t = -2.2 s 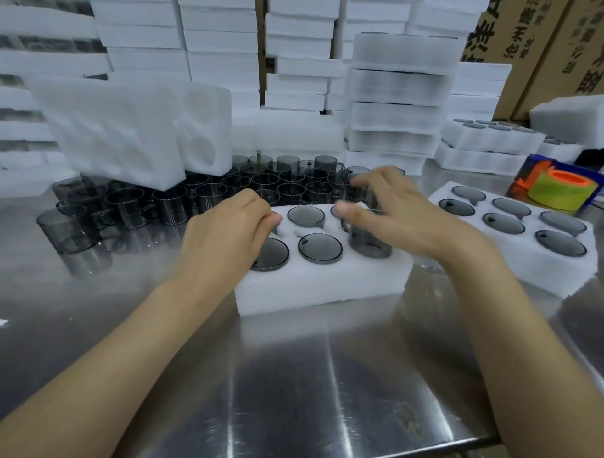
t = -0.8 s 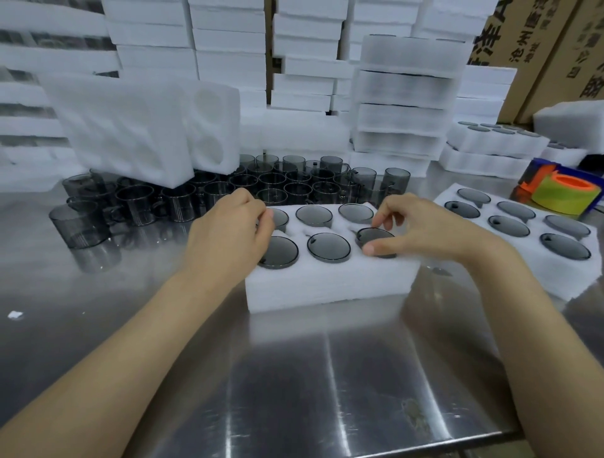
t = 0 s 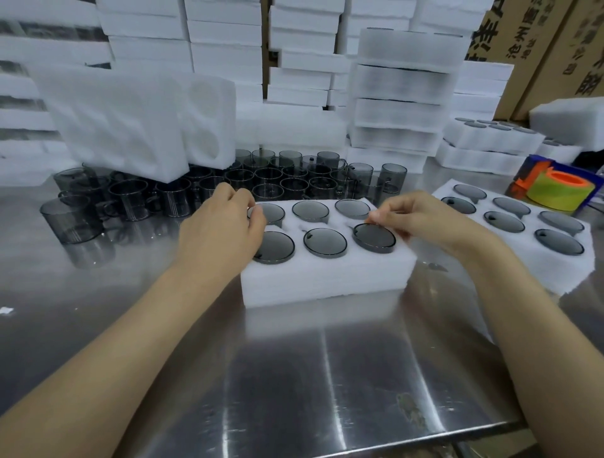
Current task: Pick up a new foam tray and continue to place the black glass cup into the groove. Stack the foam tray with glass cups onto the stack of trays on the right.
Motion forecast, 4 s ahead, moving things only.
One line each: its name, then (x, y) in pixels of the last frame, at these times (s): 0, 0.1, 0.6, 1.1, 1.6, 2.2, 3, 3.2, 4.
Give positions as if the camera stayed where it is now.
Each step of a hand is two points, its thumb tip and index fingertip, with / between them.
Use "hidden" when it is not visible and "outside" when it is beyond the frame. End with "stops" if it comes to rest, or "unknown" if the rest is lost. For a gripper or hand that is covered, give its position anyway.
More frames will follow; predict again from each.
white foam tray filled with cups: (326, 258) (327, 257) (326, 258) (326, 257) (390, 181) (500, 198) (522, 199) (523, 199) (485, 185)
second white foam tray filled with cups: (514, 235) (514, 235) (514, 235) (514, 235) (514, 235) (514, 235) (514, 235) (514, 235) (459, 223)
black glass cup: (375, 238) (374, 237) (374, 238) (374, 239) (459, 166) (558, 198) hidden hidden (522, 185)
left hand: (252, 200)/(249, 202) (253, 199)/(249, 202) (252, 203)/(249, 204) (256, 219)/(247, 232) (253, 180)/(279, 191) (299, 228)/(318, 240) (304, 232)/(321, 247) (305, 232)/(322, 248) (313, 233)/(330, 249)
right hand: (366, 214)/(374, 233) (353, 208)/(384, 227) (341, 215)/(360, 222) (375, 202)/(378, 233) (461, 153)/(450, 163) outside (491, 198)/(513, 180) (520, 171)/(524, 174) (561, 188)/(591, 187)

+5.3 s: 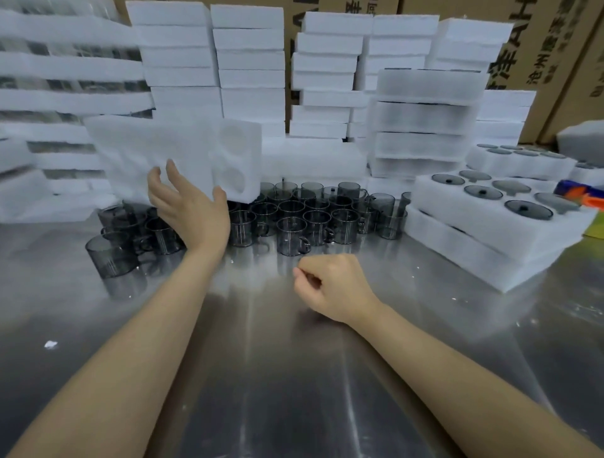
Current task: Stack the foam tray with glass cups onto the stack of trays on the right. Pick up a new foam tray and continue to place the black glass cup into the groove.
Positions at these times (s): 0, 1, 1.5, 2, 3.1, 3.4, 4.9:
white six-groove foam tray: (151, 161) (290, 109) (389, 270) (359, 293) (342, 276) (344, 277) (321, 306)
second white six-groove foam tray: (226, 159) (226, 159) (226, 159) (209, 155) (241, 112) (241, 121) (242, 128)
black glass cup: (344, 227) (344, 227) (344, 227) (344, 227) (344, 227) (344, 227) (356, 221)
left hand: (214, 188)/(172, 166) (284, 137)/(297, 93) (290, 239)/(310, 262) (245, 184)/(254, 178) (252, 142)/(263, 135) (253, 167)/(252, 126) (263, 265)/(271, 245)
right hand: (301, 263)/(319, 282) (356, 222)/(341, 236) (463, 185)/(440, 193) (378, 259)/(370, 243) (373, 253)/(365, 249) (372, 250)/(366, 242) (355, 234)/(356, 224)

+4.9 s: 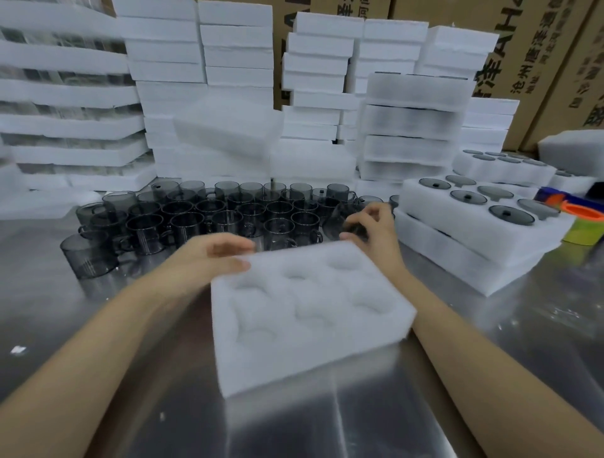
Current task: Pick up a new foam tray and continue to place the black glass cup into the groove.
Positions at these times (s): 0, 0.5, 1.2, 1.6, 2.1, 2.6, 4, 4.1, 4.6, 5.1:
white six-groove foam tray: (307, 310) (318, 288) (321, 289) (328, 285) (331, 284) (333, 285) (331, 290) stops
black glass cup: (344, 223) (348, 186) (317, 222) (300, 218) (281, 239) (281, 249) (278, 254) stops
black glass cup: hidden hidden hidden hidden hidden hidden (382, 214) (387, 214) (342, 206) (340, 220)
left hand: (249, 267)/(257, 246) (245, 252)/(253, 221) (253, 232)/(254, 228) (257, 246)/(266, 227) (256, 245)/(268, 216) (275, 258)/(276, 223) (264, 271)/(286, 238) stops
right hand: (343, 236)/(345, 226) (335, 209)/(362, 163) (293, 239)/(330, 193) (296, 234)/(312, 200) (283, 247)/(284, 223) (269, 273)/(269, 240) (381, 224)/(387, 219) (384, 222)/(390, 216) (342, 227)/(355, 225) (332, 245)/(333, 190)

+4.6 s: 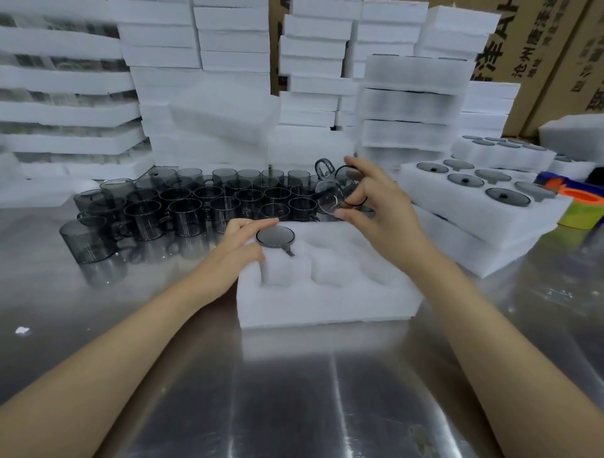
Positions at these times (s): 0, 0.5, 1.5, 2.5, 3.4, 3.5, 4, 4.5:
white six-groove foam tray: (327, 273) (327, 273) (327, 274) (325, 273) (328, 274) (327, 273) (287, 316) (284, 323)
black glass cup: (276, 238) (276, 238) (276, 238) (276, 238) (276, 238) (276, 238) (251, 256) (247, 258)
black glass cup: (339, 189) (336, 203) (322, 222) (319, 230) (319, 236) (319, 236) (304, 267) (299, 270)
left hand: (260, 253)/(284, 221) (260, 255)/(283, 222) (261, 254)/(282, 222) (260, 254)/(282, 222) (260, 253)/(283, 222) (258, 253)/(283, 222) (217, 279)/(267, 246) (214, 284)/(263, 247)
right hand: (338, 211)/(351, 207) (329, 228)/(329, 173) (317, 237)/(320, 180) (318, 216)/(318, 224) (327, 248)/(313, 241) (325, 245)/(320, 255) (345, 230)/(338, 222) (317, 226)/(311, 220)

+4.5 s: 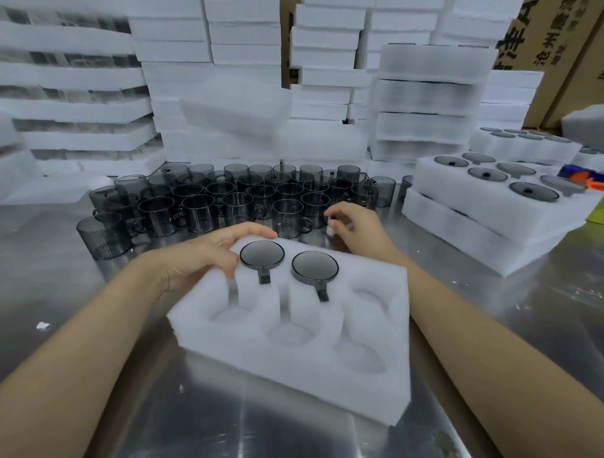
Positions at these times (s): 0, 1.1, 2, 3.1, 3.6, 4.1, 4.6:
white six-groove foam tray: (300, 321) (337, 267) (339, 267) (338, 266) stops
black glass cup: (262, 255) (279, 235) stops
black glass cup: (315, 267) (326, 230) stops
black glass cup: (363, 195) (388, 187) (370, 212) (370, 210) (366, 217) (362, 220) (365, 222)
black glass cup: (288, 217) (288, 217) (288, 217) (288, 217) (288, 217) (285, 208) (266, 195)
left hand: (230, 281)/(277, 244) (274, 257)/(281, 219) (275, 251)/(285, 217) (273, 253)/(285, 219) (255, 208)/(262, 196) (261, 227)/(271, 221) (248, 208)/(255, 203)
right hand: (331, 222)/(325, 215) (403, 195)/(412, 194) (367, 217)/(369, 203) (361, 222)/(368, 187) (359, 220)/(365, 196) (339, 242)/(343, 203) (348, 254)/(354, 210)

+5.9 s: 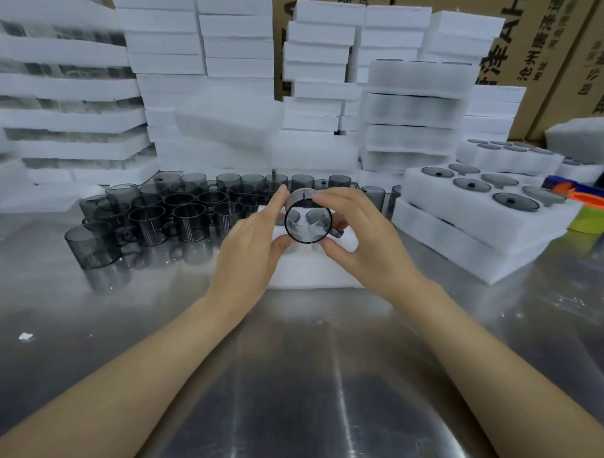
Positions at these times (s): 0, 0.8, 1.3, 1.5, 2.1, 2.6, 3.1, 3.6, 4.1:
black glass cup: (308, 216) (302, 222) (298, 223) (300, 215) (297, 216) (289, 219) (305, 208) (314, 202) (294, 230)
left hand: (292, 235)/(283, 182) (310, 236)/(306, 210) (303, 244)/(297, 221) (321, 245)/(292, 210) (307, 226)/(300, 186) (295, 221)/(303, 214) (307, 222)/(309, 214) (266, 228)/(278, 212) (283, 226)/(283, 195)
right hand: (323, 235)/(315, 194) (329, 235)/(303, 204) (326, 232)/(300, 207) (328, 224)/(314, 192) (328, 225)/(304, 205) (311, 226)/(283, 214) (331, 224)/(315, 201) (321, 225)/(330, 180) (320, 218)/(316, 201)

